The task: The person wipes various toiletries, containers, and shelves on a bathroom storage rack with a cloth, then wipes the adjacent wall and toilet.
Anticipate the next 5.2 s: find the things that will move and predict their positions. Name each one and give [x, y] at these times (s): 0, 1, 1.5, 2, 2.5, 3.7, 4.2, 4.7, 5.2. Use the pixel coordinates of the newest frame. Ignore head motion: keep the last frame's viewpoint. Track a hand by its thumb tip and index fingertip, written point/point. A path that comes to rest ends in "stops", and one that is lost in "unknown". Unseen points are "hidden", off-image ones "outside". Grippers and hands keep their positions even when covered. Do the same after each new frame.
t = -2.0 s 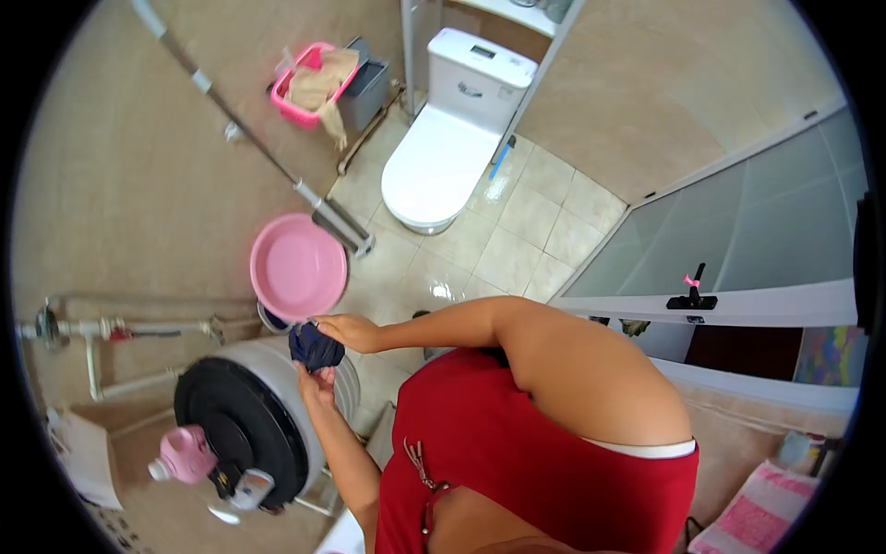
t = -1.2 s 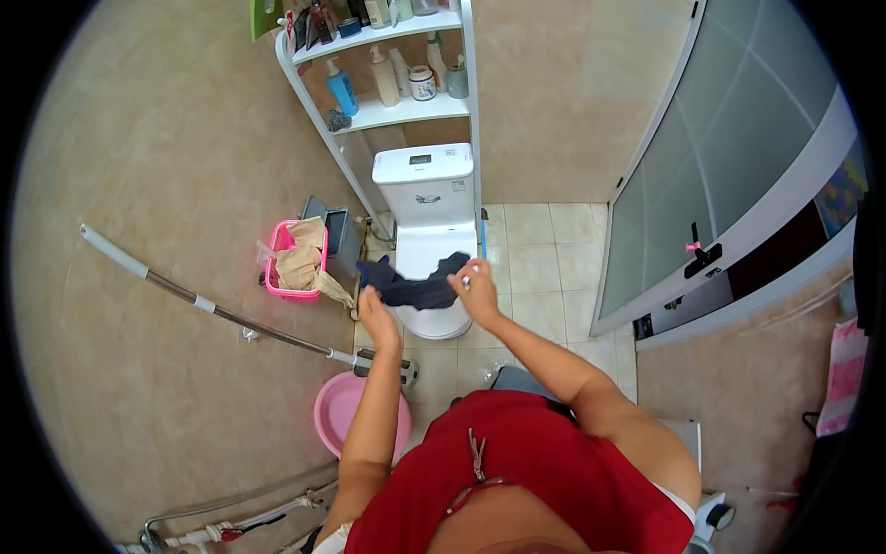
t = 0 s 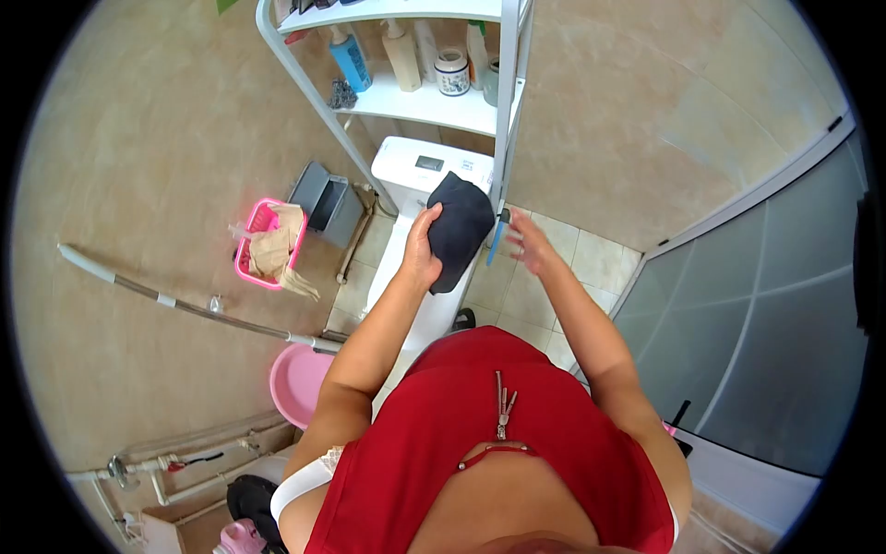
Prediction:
dark navy cloth: [458, 226] [417, 187] [402, 94] [413, 103] [418, 108] [437, 111] [431, 121] [433, 118] [441, 112]
steel wool scourer: [341, 94] [341, 94] [341, 94] [341, 94] [341, 94] [385, 193] [518, 213] [533, 166] hidden
left hand: [437, 208]/[452, 201] [390, 149]/[408, 145] [365, 233]/[372, 235] [378, 204]/[383, 205] [351, 131]/[353, 134] [371, 187]/[370, 189] [505, 208]/[502, 213] [508, 209]/[506, 217] [380, 260]/[389, 263]
right hand: [513, 214]/[511, 213] [425, 157]/[413, 162] [418, 108]/[407, 94] [414, 125]/[398, 115] [418, 131]/[405, 122] [428, 130]/[423, 129] [412, 138]/[411, 134] [418, 144]/[415, 125] [441, 135]/[430, 124]

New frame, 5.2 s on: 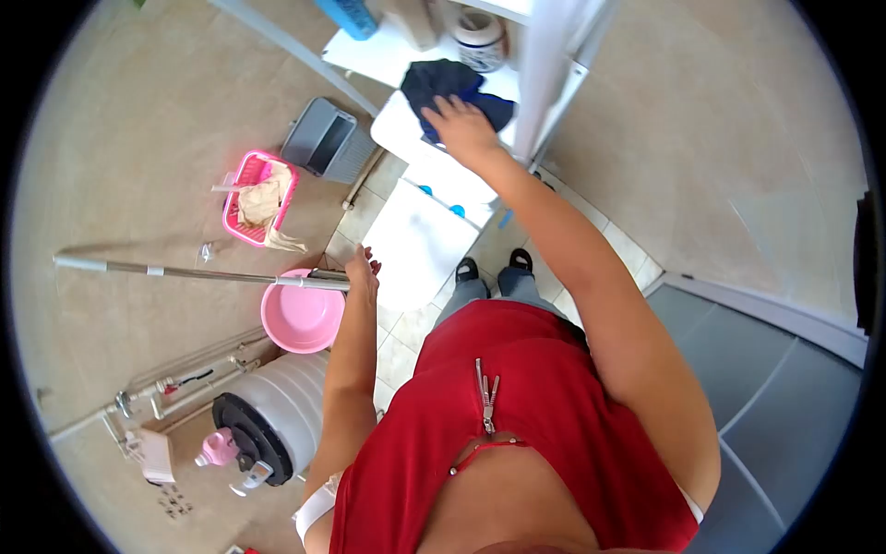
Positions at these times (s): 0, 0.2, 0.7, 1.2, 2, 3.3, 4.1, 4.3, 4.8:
dark navy cloth: [448, 94] [453, 98] [434, 87] [435, 85] [375, 25] [458, 104] [457, 103] [450, 98] [405, 46]
blue pump bottle: [349, 15] [349, 15] [338, 4] [319, 21] [321, 270] [318, 35] [326, 20] stops
beige pump bottle: [414, 22] [414, 22] [414, 22] [414, 22] [414, 22] [414, 22] [411, 5] [402, 5] [306, 209]
left hand: [358, 243]/[369, 247] [347, 202]/[352, 207] [354, 17]/[312, 25] [342, 18]/[308, 25] [327, 265]/[303, 274] [331, 30]/[304, 38] [427, 10]/[376, 1] [417, 15]/[374, 8] [318, 201]/[303, 204]
right hand: [441, 129]/[430, 109] [453, 134]/[437, 115] [440, 129]/[415, 103] [432, 124]/[407, 93] [355, 28]/[361, 12] [451, 141]/[435, 107] [449, 139]/[433, 106] [440, 128]/[425, 101] [378, 53]/[382, 36]

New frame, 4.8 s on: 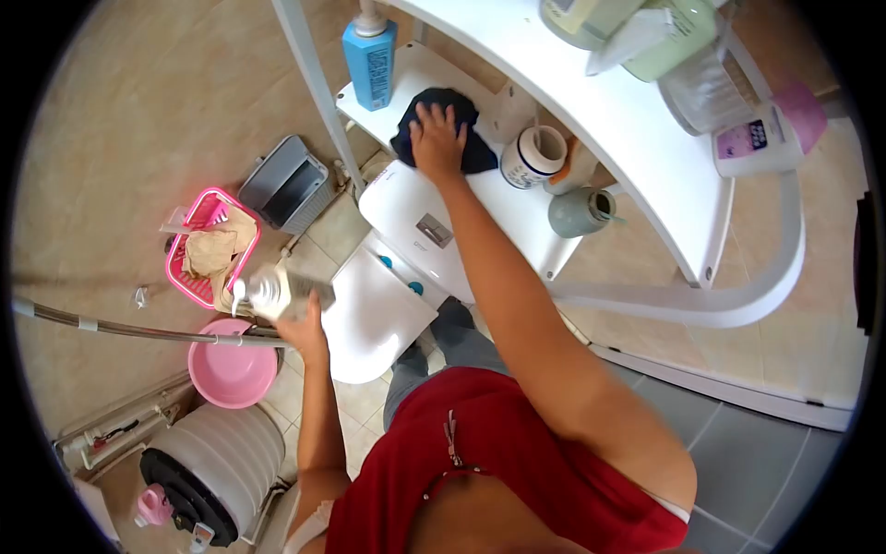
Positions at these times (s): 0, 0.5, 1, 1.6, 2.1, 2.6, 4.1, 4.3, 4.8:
dark navy cloth: [443, 127] [440, 80] [401, 208] [421, 274] [418, 260] [442, 149] [489, 221] stops
beige pump bottle: [288, 292] [303, 372] [326, 225] [373, 261] [355, 275] [308, 313] hidden [431, 65] [431, 65]
left hand: [313, 294]/[289, 290] [316, 368]/[292, 368] [342, 221]/[323, 209] [395, 276]/[362, 235] [390, 290]/[352, 260] [325, 317]/[288, 303] [449, 58]/[422, 37] [511, 118]/[481, 83] [512, 116]/[488, 74]
right hand: [411, 126]/[419, 105] [408, 92]/[426, 72] [414, 228]/[412, 201] [431, 238]/[403, 237] [422, 238]/[428, 247] [413, 173]/[424, 143] [480, 256]/[483, 229] stops

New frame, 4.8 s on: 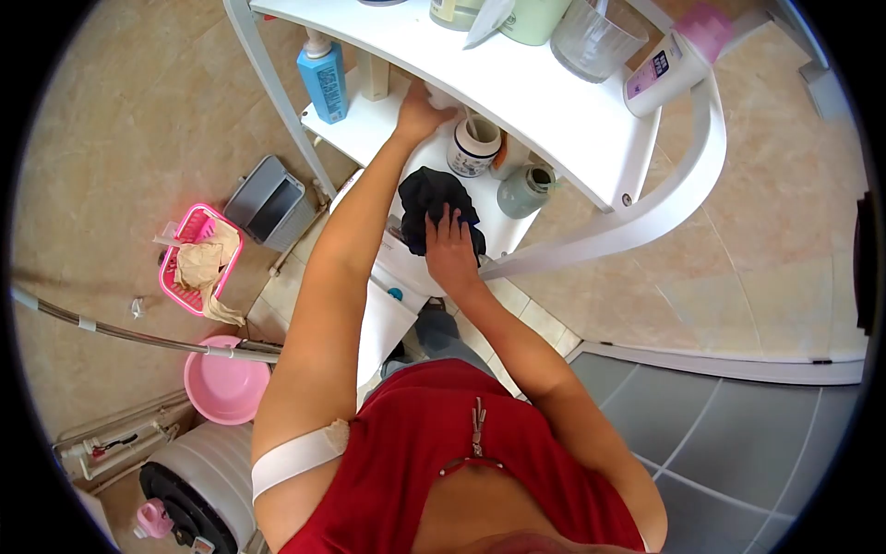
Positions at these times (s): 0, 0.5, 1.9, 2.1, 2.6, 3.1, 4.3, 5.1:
dark navy cloth: [438, 208] [419, 201] [292, 231] [300, 236] [442, 200] [461, 215] [431, 148] [345, 262]
white spray bottle: [440, 97] [332, 170] [298, 265] [323, 305] [341, 170] [374, 90] [372, 104] [372, 104]
blue and white ceramic jar with toothbrush: [472, 147] [472, 147] [472, 147] [472, 147] [472, 147] [472, 147] [325, 268] [294, 276]
left hand: [452, 112]/[429, 79] [361, 179]/[337, 159] [333, 292]/[288, 252] [349, 323]/[331, 274] [374, 196]/[327, 161] [401, 113]/[352, 88] [348, 277]/[300, 251] [313, 278]/[276, 259]
right hand: [436, 241]/[434, 213] [433, 210]/[427, 203] [289, 241]/[287, 219] [304, 237]/[301, 227] [420, 243]/[439, 199] [451, 242]/[454, 210] [398, 159]/[422, 131] [346, 278]/[340, 242]

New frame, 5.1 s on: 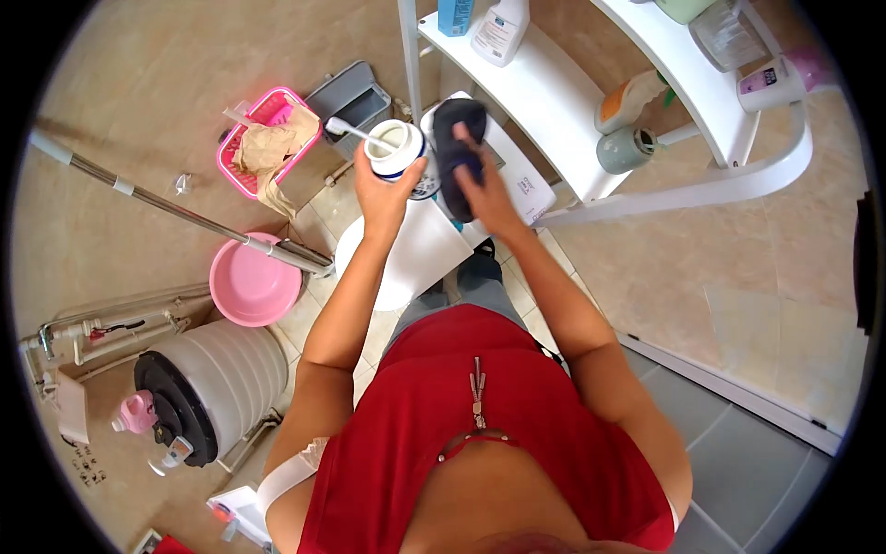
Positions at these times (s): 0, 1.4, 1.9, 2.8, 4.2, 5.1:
dark navy cloth: [460, 152] [270, 444] [269, 525] [232, 534] [220, 537] [226, 519]
blue and white ceramic jar with toothbrush: [399, 155] [285, 514] outside outside outside [232, 552]
left hand: [420, 161]/[382, 135] [299, 492]/[261, 491] outside/[274, 544] [250, 543]/outside [227, 536]/[223, 549] [237, 536]/[233, 537]
right hand: [457, 169]/[459, 133] [256, 448]/[248, 446] [251, 532]/[254, 528] [221, 535]/[230, 542] [223, 545]/[212, 535] [223, 524]/[223, 521]

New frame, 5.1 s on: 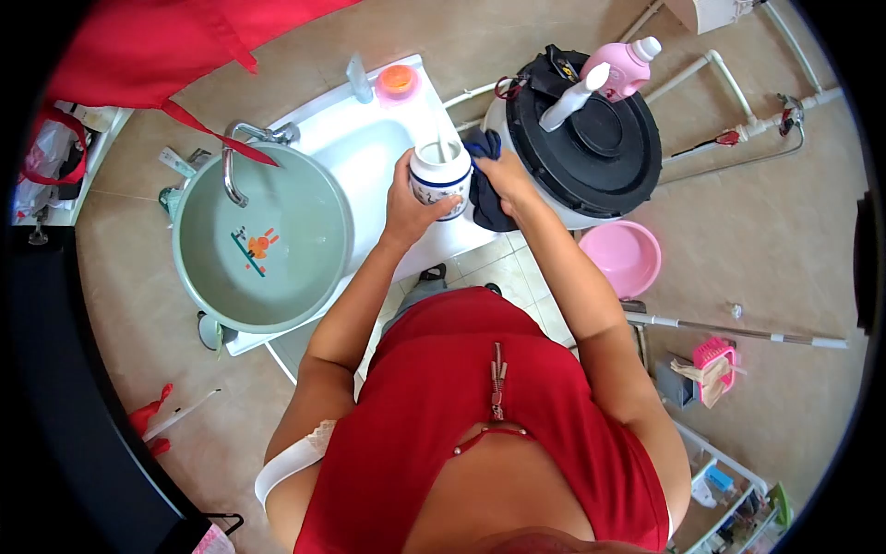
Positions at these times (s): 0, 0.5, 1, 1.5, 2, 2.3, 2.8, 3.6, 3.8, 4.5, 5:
dark navy cloth: [486, 180] [515, 215] [555, 257] [637, 335] [653, 444] [634, 483] [675, 521] [665, 508] [655, 512] [624, 549] [623, 538]
blue and white ceramic jar with toothbrush: [440, 177] [335, 115] [336, 101] [364, 125] hidden hidden hidden hidden hidden hidden hidden
left hand: [456, 200]/[418, 151] [357, 121]/[314, 116] [359, 105]/[327, 100] [443, 159]/[411, 145] [654, 318]/[664, 304] [694, 372]/[702, 367] [685, 426]/[689, 425] [664, 450]/[666, 446] [665, 460]/[668, 457] [667, 521]/[673, 516] [657, 521]/[663, 520]
right hand: [468, 157]/[464, 151] [508, 197]/[507, 192] [556, 240]/[554, 238] [641, 324]/[645, 319] [661, 439]/[659, 438] [642, 479]/[636, 482] [676, 516]/[674, 524] [673, 497]/[674, 503] [659, 503]/[662, 507] [626, 553]/[626, 547] [636, 528]/[636, 527]

